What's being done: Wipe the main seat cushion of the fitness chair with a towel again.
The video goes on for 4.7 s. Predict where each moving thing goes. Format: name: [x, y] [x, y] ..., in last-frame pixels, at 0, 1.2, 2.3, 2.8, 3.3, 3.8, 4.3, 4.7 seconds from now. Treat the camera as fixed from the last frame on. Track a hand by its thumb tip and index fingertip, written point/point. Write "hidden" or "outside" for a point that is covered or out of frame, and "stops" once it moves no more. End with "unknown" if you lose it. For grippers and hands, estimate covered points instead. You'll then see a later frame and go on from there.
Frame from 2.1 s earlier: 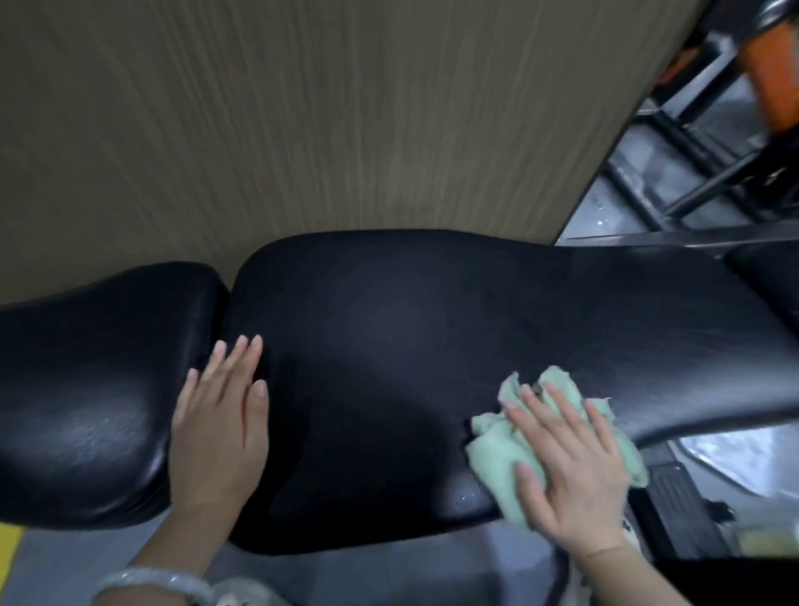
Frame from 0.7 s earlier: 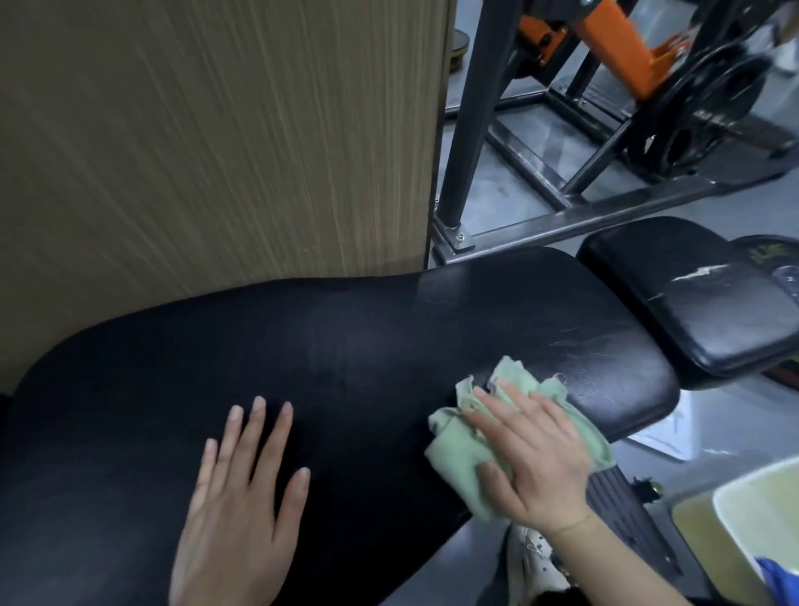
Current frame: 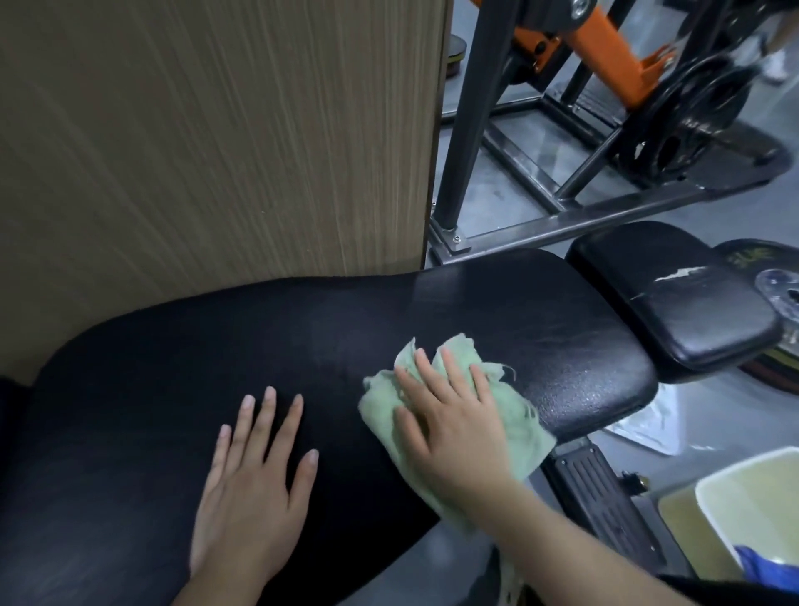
light green towel: [452, 425] [586, 312] [585, 329] [595, 313] [617, 341] [615, 333] [679, 295] [641, 284]
left hand: [307, 447]/[293, 401] [475, 388]/[448, 355] [477, 386]/[451, 355] [480, 388]/[448, 356] [513, 355]/[470, 339] [553, 293]/[522, 254] [547, 297]/[514, 269] [535, 301]/[506, 276]
right hand: [400, 411]/[397, 376] [543, 289]/[541, 256] [533, 318]/[525, 278] [562, 293]/[538, 272] [579, 306]/[557, 295] [580, 291]/[564, 293] [642, 271]/[619, 247] [590, 280]/[581, 258]

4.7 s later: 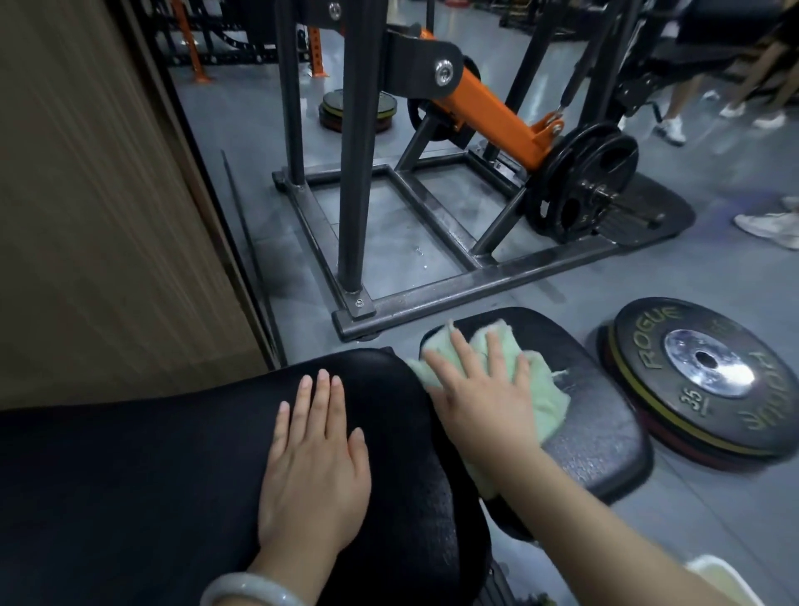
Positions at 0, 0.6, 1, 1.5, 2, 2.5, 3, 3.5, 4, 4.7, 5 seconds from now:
light green towel: [493, 394] [515, 364] [539, 443] [585, 378] [563, 477] [520, 452] [436, 432] [454, 492] [427, 442] [187, 562] [350, 445]
left hand: [350, 429]/[326, 389] [349, 428]/[324, 387] [349, 431]/[324, 388] [350, 428]/[327, 385] [352, 428]/[327, 385] [352, 427]/[325, 387] [353, 424]/[327, 386] [353, 415]/[332, 388] [349, 432]/[338, 359] outside/[12, 460] [32, 562]/[52, 496]
right hand: [432, 389]/[429, 356] [472, 330]/[477, 305] [487, 391]/[503, 357] [570, 330]/[576, 337] [535, 416]/[577, 404] [472, 404]/[482, 376] [373, 415]/[369, 355] [384, 487]/[385, 435] [371, 413]/[372, 361] [61, 589]/[114, 518] [297, 414]/[315, 361]

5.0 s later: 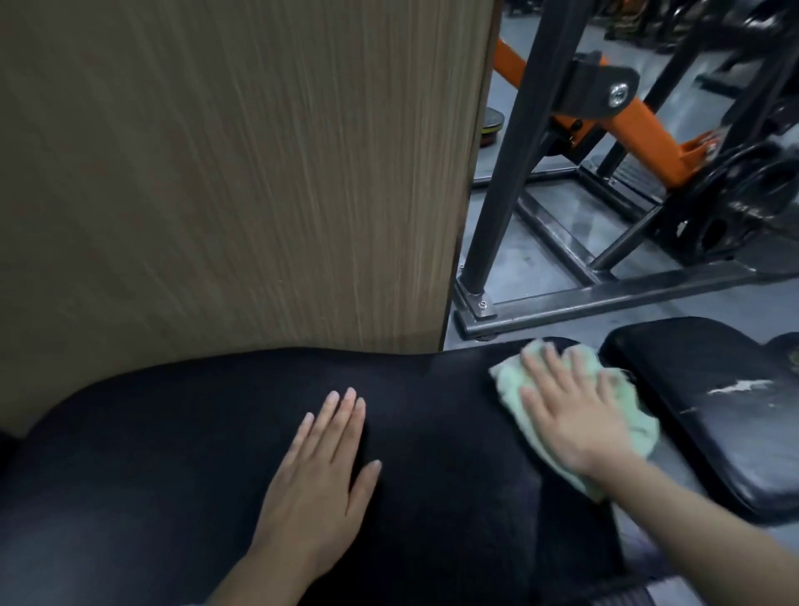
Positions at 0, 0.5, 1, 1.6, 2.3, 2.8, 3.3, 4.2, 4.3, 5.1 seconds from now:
light green towel: [572, 412] [331, 432] [313, 449] [263, 455] [246, 573] [137, 485] [47, 546] outside outside outside
left hand: [370, 449]/[352, 411] [213, 483]/[203, 432] [113, 518]/[98, 475] outside outside outside outside outside outside outside
right hand: [526, 380]/[530, 340] [271, 448]/[284, 423] [251, 433]/[275, 383] [203, 442]/[211, 390] outside/[181, 547] [43, 496]/[83, 430] outside outside outside outside

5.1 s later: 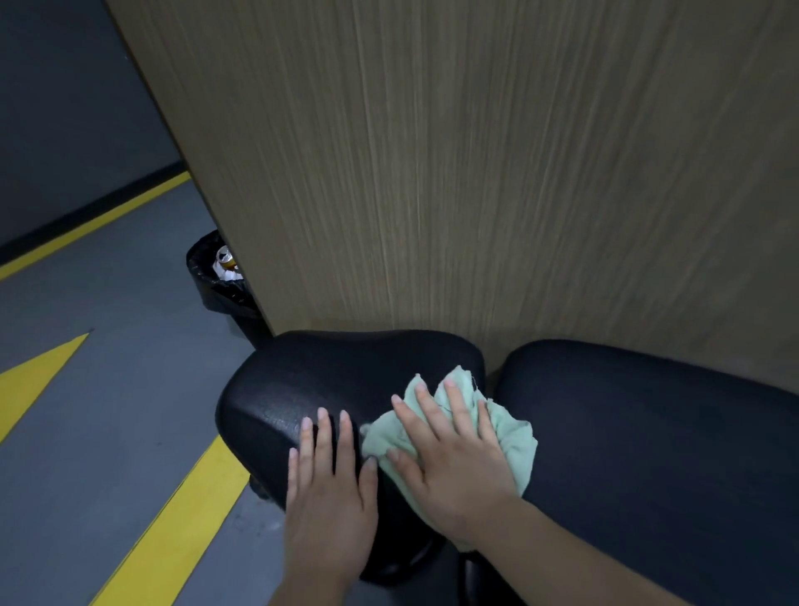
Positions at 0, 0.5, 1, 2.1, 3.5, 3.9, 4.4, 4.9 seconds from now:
light green towel: [449, 447] [443, 389] [573, 517] outside outside outside outside outside
left hand: [361, 448]/[347, 423] [361, 447]/[347, 415] [425, 470]/[388, 446] outside outside outside outside outside
right hand: [397, 439]/[406, 420] [379, 374]/[380, 338] [502, 529]/[503, 474] outside outside outside outside outside

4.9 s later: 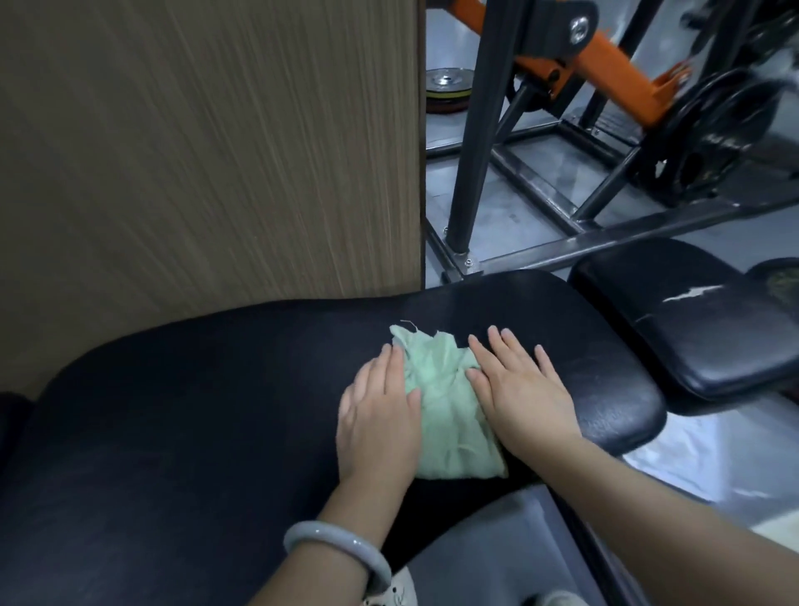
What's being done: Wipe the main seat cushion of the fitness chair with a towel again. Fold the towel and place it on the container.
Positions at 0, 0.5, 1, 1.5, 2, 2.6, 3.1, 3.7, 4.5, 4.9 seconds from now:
light green towel: [439, 406] [477, 381] [553, 383] [579, 388] [599, 395] [603, 402] [700, 403] outside [785, 574] [761, 567]
left hand: [416, 399]/[395, 358] [455, 374]/[434, 318] [531, 379]/[494, 318] [554, 382]/[514, 320] [580, 387]/[555, 332] [573, 387]/[560, 334] [663, 363]/[636, 333] outside [752, 533]/[761, 505] [726, 530]/[735, 502]
right hand: [470, 363]/[471, 326] [469, 356]/[463, 332] [551, 363]/[539, 324] [584, 367]/[581, 340] [602, 389]/[602, 356] [611, 380]/[608, 352] [707, 380]/[708, 338] outside [795, 575]/outside [777, 566]/[791, 545]

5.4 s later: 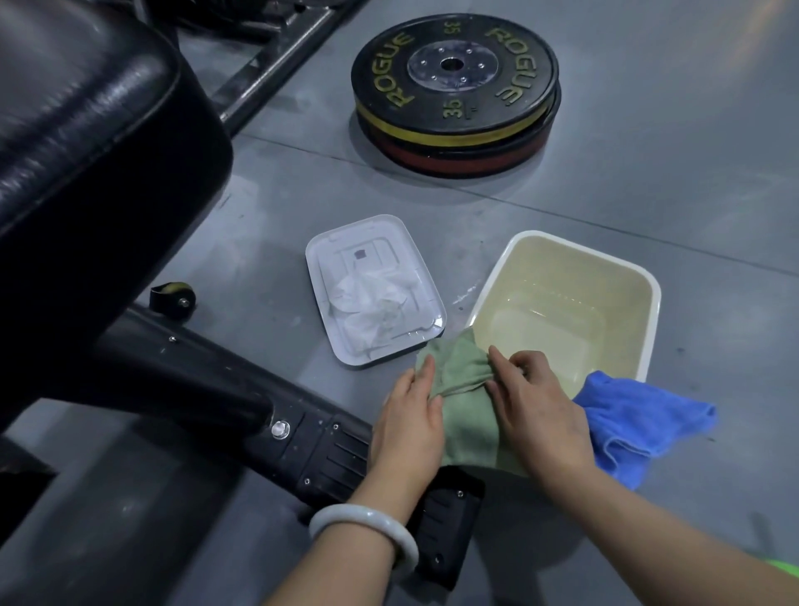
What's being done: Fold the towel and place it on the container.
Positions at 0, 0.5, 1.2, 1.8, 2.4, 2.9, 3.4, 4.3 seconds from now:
left hand: [437, 388]/[429, 345] [433, 395]/[439, 350] [457, 397]/[446, 341] [303, 418]/[226, 241] unknown
right hand: [488, 378]/[493, 342] [490, 386]/[485, 354] [500, 394]/[501, 359] [415, 388]/[403, 305] unknown

